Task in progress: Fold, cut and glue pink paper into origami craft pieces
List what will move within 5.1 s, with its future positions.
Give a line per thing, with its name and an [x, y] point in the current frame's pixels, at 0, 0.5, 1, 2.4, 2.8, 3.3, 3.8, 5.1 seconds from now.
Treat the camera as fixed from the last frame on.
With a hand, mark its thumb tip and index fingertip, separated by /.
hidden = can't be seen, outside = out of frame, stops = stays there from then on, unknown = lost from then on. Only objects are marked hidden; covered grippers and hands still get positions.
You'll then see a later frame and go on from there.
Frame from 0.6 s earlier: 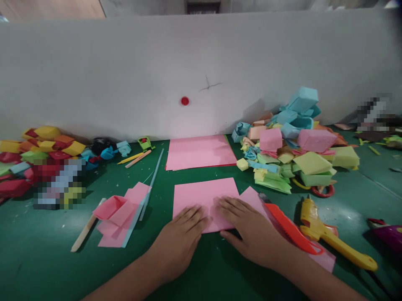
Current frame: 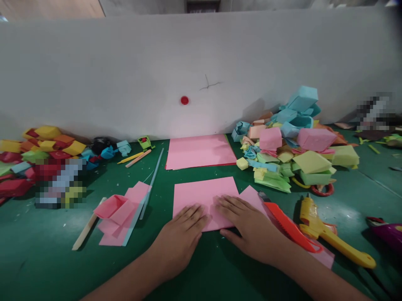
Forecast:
pink paper sheet: [207, 201] [206, 202] [206, 203] [208, 208] [207, 206] [209, 207] [210, 208] [209, 213]
left hand: [197, 232]/[212, 219] [197, 232]/[212, 219] [209, 277]/[212, 219] [197, 290]/[200, 230] [198, 289]/[201, 229] [194, 286]/[204, 232] [197, 285]/[204, 232] [191, 242]/[203, 233]
right hand: [224, 231]/[213, 204] [223, 231]/[214, 205] [224, 232]/[214, 206] [208, 289]/[201, 234] [239, 267]/[231, 229] [196, 285]/[189, 232] [225, 280]/[217, 230] [248, 226]/[239, 206]

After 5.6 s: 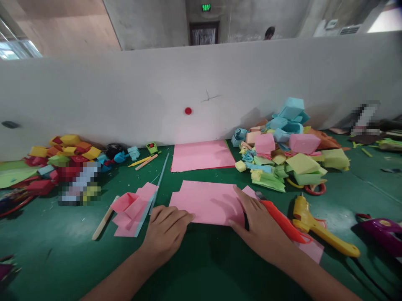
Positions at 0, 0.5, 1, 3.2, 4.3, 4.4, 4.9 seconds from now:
pink paper sheet: [210, 203] [209, 195] [205, 206] [214, 228] [214, 228] [215, 229] [218, 233]
orange utility knife: [284, 221] [284, 221] [284, 221] [279, 213] [245, 208] [244, 208] [237, 205]
narrow pink paper strip: [301, 245] [301, 245] [301, 245] [274, 227] [269, 235] stops
left hand: [183, 218]/[196, 218] [177, 209]/[184, 201] [149, 197]/[156, 185] [194, 233]/[205, 215] [197, 234]/[205, 215] [197, 234]/[204, 214] [193, 235]/[203, 213]
right hand: [233, 218]/[233, 189] [241, 213]/[229, 203] [252, 221]/[241, 235] [278, 215]/[267, 197] [249, 206]/[236, 200] [245, 209]/[233, 201] [241, 211]/[229, 199]

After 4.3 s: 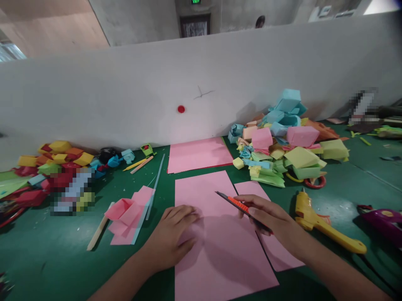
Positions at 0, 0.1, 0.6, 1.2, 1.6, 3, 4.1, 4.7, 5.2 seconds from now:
orange utility knife: [244, 210] [243, 211] [235, 207] [238, 203] [239, 204] [249, 192] [237, 211] [236, 217] [217, 222]
left hand: [196, 239]/[203, 217] [196, 239]/[203, 217] [192, 239]/[201, 216] [193, 239]/[197, 208] [192, 239]/[196, 209] [195, 237]/[197, 211] [195, 236]/[196, 207] [197, 242]/[195, 205] [191, 252]/[191, 202]
right hand: [248, 207]/[234, 200] [244, 210]/[232, 202] [240, 212]/[227, 200] [241, 207]/[237, 206] [243, 207]/[247, 212] [254, 193]/[246, 186] [242, 214]/[254, 226] [240, 220]/[239, 219] [229, 227]/[218, 217]

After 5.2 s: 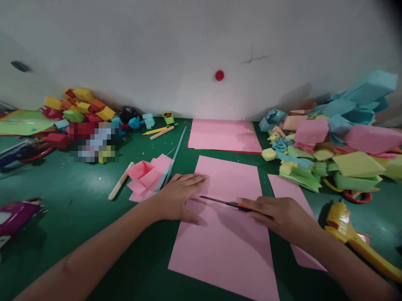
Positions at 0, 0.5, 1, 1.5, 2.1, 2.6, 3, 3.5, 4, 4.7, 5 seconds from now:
orange utility knife: [240, 206] [232, 204] [229, 202] [229, 201] [229, 201] [231, 202] [231, 203] [233, 203] [235, 203] [238, 203] [239, 204]
right hand: [251, 213]/[237, 200] [239, 210]/[228, 198] [235, 209]/[225, 197] [235, 208]/[226, 197] [236, 208]/[227, 196] [236, 208]/[228, 197] [238, 209]/[229, 197] [239, 210]/[231, 199] [240, 209]/[232, 198] [244, 208]/[234, 199] [245, 209]/[235, 199]

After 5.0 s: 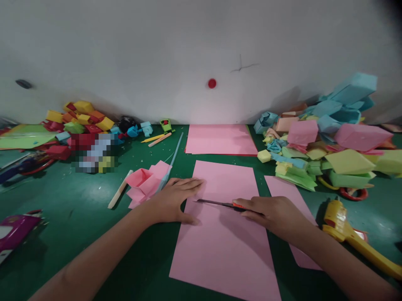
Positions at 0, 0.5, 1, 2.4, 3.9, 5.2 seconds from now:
orange utility knife: [237, 207] [241, 208] [240, 207] [253, 210] [265, 213] [277, 214]
right hand: [243, 212]/[234, 202] [246, 214]/[236, 202] [247, 215]/[237, 202] [260, 217]/[249, 204] [273, 220]/[261, 206] [286, 222]/[272, 207]

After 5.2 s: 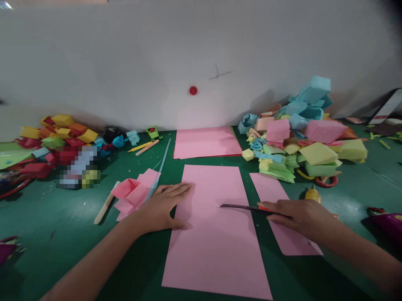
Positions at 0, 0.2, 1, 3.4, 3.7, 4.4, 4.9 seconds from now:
orange utility knife: [263, 210] [265, 210] [269, 211] [295, 213] [299, 213] [329, 219] [304, 207]
right hand: [271, 216]/[258, 203] [273, 216]/[261, 203] [280, 219]/[266, 206] [307, 218]/[289, 206] [313, 216]/[292, 208] [337, 228]/[328, 235] [304, 205]/[302, 231]

